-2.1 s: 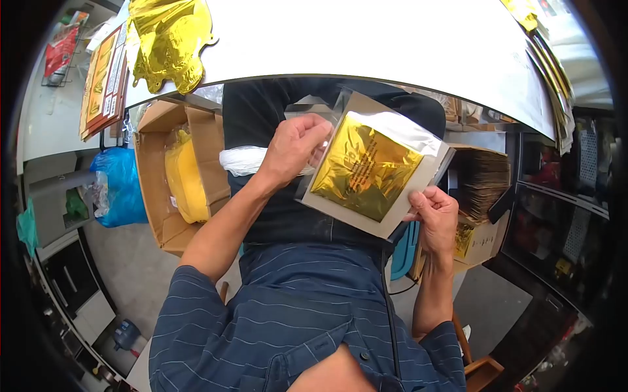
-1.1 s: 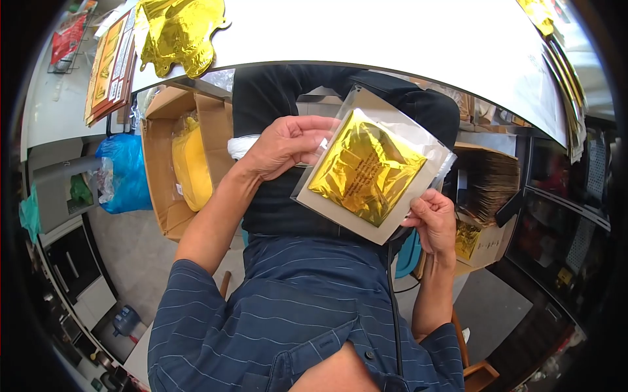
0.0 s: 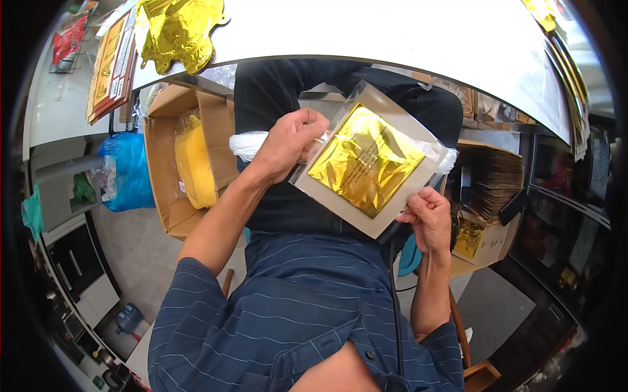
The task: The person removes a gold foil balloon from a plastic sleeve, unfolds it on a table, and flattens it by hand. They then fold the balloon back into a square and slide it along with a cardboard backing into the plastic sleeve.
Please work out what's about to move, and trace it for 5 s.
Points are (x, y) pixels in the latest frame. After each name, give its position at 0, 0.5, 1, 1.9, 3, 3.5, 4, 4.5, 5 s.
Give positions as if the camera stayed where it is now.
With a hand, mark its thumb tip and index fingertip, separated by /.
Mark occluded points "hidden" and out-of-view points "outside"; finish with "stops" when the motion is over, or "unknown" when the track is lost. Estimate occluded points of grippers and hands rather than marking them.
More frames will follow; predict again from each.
clear sleeve with folded gold balloon and cardboard backing: (368, 160) (364, 164) (361, 165) (358, 162) (358, 155) (350, 149) (346, 149) (339, 155) (337, 157)
left hand: (325, 123)/(327, 131) (323, 117)/(336, 124) (320, 131)/(341, 123) (321, 121)/(318, 131) (318, 121)/(321, 132) (312, 119)/(320, 113) (308, 111)/(310, 115) (304, 113)/(309, 113) (294, 105)/(303, 121)
right hand: (412, 195)/(407, 194) (406, 202)/(400, 195) (403, 198)/(400, 196) (398, 197)/(396, 194) (398, 193)/(396, 193) (391, 186)/(390, 186) (387, 191)/(380, 182) (383, 190)/(378, 184) (382, 197)/(376, 192)

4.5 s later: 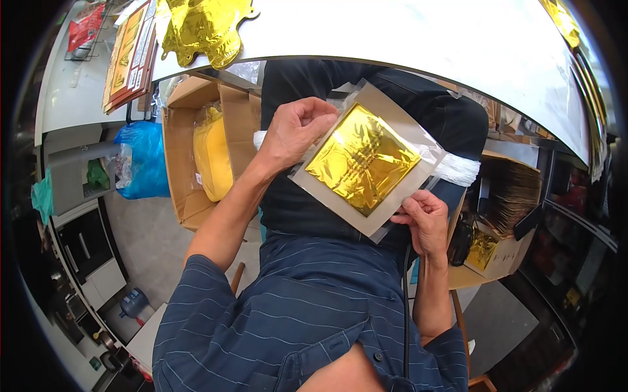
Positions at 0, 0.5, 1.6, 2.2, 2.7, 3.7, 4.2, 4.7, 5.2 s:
clear sleeve with folded gold balloon and cardboard backing: (365, 161) (363, 163) (379, 180) (399, 12) outside outside outside outside outside
left hand: (332, 116)/(337, 115) (323, 107)/(331, 124) (330, 100)/(352, 127) outside outside (436, 26)/(463, 11) (412, 2)/outside (468, 62)/outside (462, 67)/outside
right hand: (406, 199)/(401, 192) (404, 206)/(399, 201) (435, 229)/(425, 226) (499, 103)/(479, 108) (535, 24)/(531, 18) outside outside (535, 47)/(532, 35) (522, 83)/(520, 73)

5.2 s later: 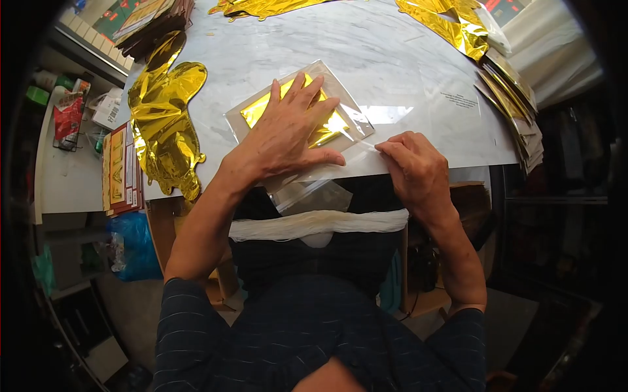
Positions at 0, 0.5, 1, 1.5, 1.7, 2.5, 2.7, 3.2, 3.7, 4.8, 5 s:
clear sleeve with folded gold balloon and cardboard backing: (298, 122) (296, 124) (298, 123) (297, 121) (297, 123) (299, 122) (300, 122) (301, 121) (303, 122) (308, 127) (306, 131)
thin clear adhesive liner strip: (329, 181) (320, 184) (322, 185) (317, 184) (315, 186) (318, 183) (317, 184) (319, 186) (326, 184) (366, 213) (361, 205)
left hand: (338, 164)/(337, 100) (339, 169)/(343, 113) unknown
right hand: (387, 156)/(382, 151) (372, 156)/(375, 146) (375, 151)/(381, 147) (363, 141)/(371, 140) (382, 155)/(380, 153) (376, 157)/(381, 151) (374, 161)/(382, 157) (378, 155)/(385, 148) (388, 171)/(395, 162) (401, 222)/(400, 218) (399, 205)/(391, 195)

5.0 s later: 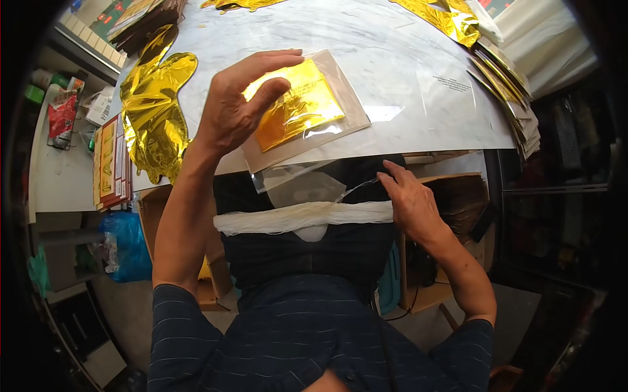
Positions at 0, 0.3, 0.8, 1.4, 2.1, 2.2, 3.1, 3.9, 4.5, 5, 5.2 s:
clear sleeve with folded gold balloon and cardboard backing: (296, 108) (296, 108) (289, 120) (283, 108) (268, 105) (272, 99) (286, 85) (267, 100) (310, 92) (524, 68) (514, 76)
thin clear adhesive liner strip: (355, 188) (318, 220) hidden hidden hidden hidden hidden hidden hidden hidden hidden
left hand: (292, 89)/(299, 61) (286, 214)/(280, 159) (260, 175)/(265, 171) (248, 158)/(242, 147) (333, 194)/(334, 139) (329, 193)/(328, 133) (252, 178)/(236, 128) (232, 125)/(234, 106) (248, 99)/(258, 91) (270, 108)/(270, 88) (274, 108)/(273, 87)
right hand: (395, 190)/(386, 180) (382, 186)/(380, 176) (364, 163)/(364, 139) (351, 124)/(364, 121) (347, 111)/(368, 111) (347, 110)/(367, 111) (331, 47)/(356, 66) (371, 100)/(373, 97) (386, 105)/(380, 106) (545, 97)/(541, 98) (535, 96)/(533, 100)

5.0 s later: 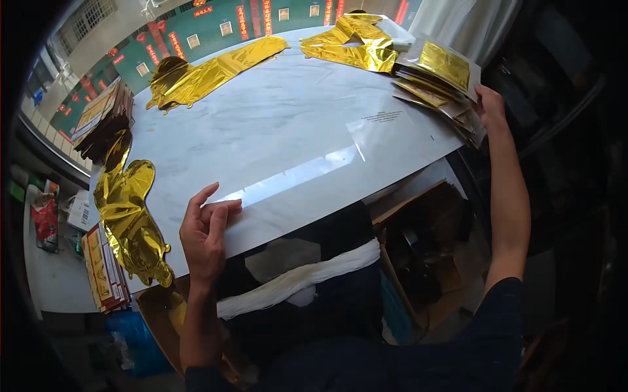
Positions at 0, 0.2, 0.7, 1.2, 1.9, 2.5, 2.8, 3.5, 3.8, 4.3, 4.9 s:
clear sleeve with folded gold balloon and cardboard backing: (444, 66) (440, 78) (416, 64) (425, 67) stops
gold foil letter A balloon: (353, 45) (353, 45) (353, 45) (353, 45) (349, 34) (348, 37) (348, 38) (353, 45) (396, 18) outside (244, 145)
left hand: (222, 205)/(217, 185) (225, 203)/(220, 184) (230, 204)/(225, 185) (231, 207)/(226, 186) (244, 217)/(235, 188) (301, 56)/(298, 43) (310, 57)/(311, 45) (320, 54)/(314, 50) (319, 54)/(312, 51) (304, 20)/(300, 37) (169, 118)/(181, 128)
right hand: (474, 81)/(471, 83) (466, 83)/(466, 88) (411, 55)/(416, 49) (326, 58)/(329, 58) (328, 53)/(331, 48) (324, 51)/(333, 53) (321, 50)/(335, 52) (340, 25)/(345, 33) outside outside (276, 201)/(264, 201)

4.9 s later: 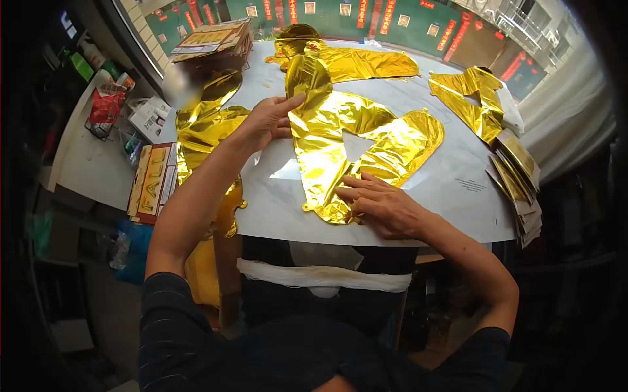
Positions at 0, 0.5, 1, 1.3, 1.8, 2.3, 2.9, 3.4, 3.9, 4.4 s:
gold foil letter A balloon: (351, 147) (351, 170) (350, 174) stops
gold foil letter L balloon: (348, 63) (348, 63) (348, 63) (348, 63) (335, 64) stops
left hand: (302, 93)/(304, 104) (287, 136)/(276, 116) (281, 133)/(270, 103) (344, 93)/(340, 74) (380, 76)/(372, 76) (386, 73)/(378, 68) (394, 65)/(390, 65) (397, 63)/(389, 61) stops
right hand: (366, 216)/(357, 212) (416, 214)/(402, 210) (399, 180)/(403, 171) (413, 84)/(409, 68) (408, 75)/(404, 73) (404, 72)/(404, 70) (404, 66)/(405, 65) (413, 57)/(414, 48) (414, 65)/(413, 59) (413, 66)/(412, 64)

